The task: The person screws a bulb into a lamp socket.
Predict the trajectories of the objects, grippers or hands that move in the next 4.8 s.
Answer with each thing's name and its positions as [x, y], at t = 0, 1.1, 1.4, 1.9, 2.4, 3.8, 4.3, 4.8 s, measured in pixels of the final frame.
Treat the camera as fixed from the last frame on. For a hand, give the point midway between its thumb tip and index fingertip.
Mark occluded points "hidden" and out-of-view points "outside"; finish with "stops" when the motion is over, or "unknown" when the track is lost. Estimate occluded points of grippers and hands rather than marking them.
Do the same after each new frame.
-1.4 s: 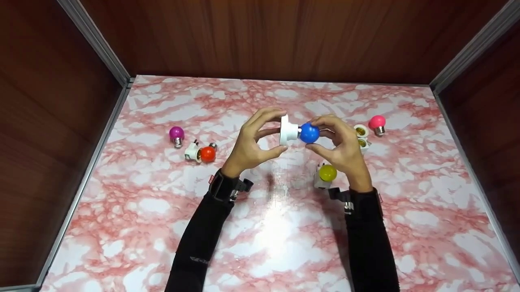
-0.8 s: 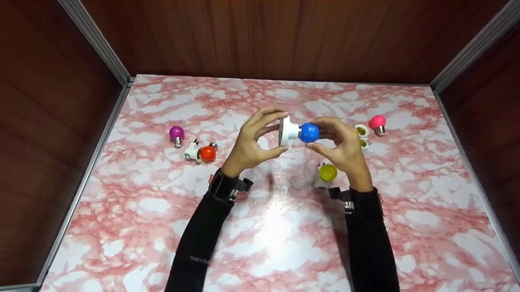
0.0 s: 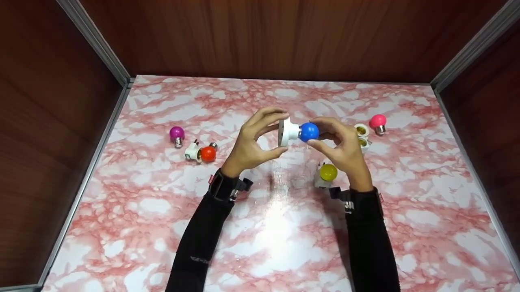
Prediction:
blue bulb: [308, 131] [310, 132] [311, 131] [312, 131] [311, 140] [306, 167] [304, 170] [302, 172]
round white lamp socket: [288, 131] [288, 131] [289, 130] [288, 131] [289, 141] [288, 172] [296, 179] [299, 183]
left hand: [292, 130] [291, 128] [292, 127] [292, 128] [293, 137] [294, 169] [300, 171] [304, 174]
right hand: [313, 129] [315, 131] [316, 130] [322, 126] [323, 133] [369, 135] [363, 140] [363, 140]

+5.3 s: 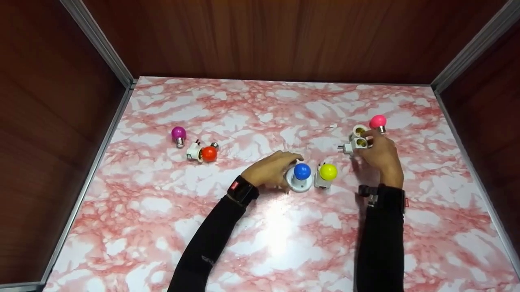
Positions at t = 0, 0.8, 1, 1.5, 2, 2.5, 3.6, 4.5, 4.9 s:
red bulb: [210, 153] [210, 153] [212, 152] [216, 148] [221, 145] [249, 128] [272, 126] [280, 128] [281, 126]
white plug-in socket with red switch: [357, 145] [357, 145] [356, 141] [356, 131] [358, 130] [352, 128] [319, 125] [307, 125] [306, 125]
left hand: [300, 173] [257, 144] [241, 141] [223, 148] [224, 144] [255, 126] [281, 124] [287, 125] [286, 122]
right hand: [362, 140] [366, 139] [365, 137] [366, 125] [366, 122] [364, 116] [325, 121] [313, 123] [314, 124]

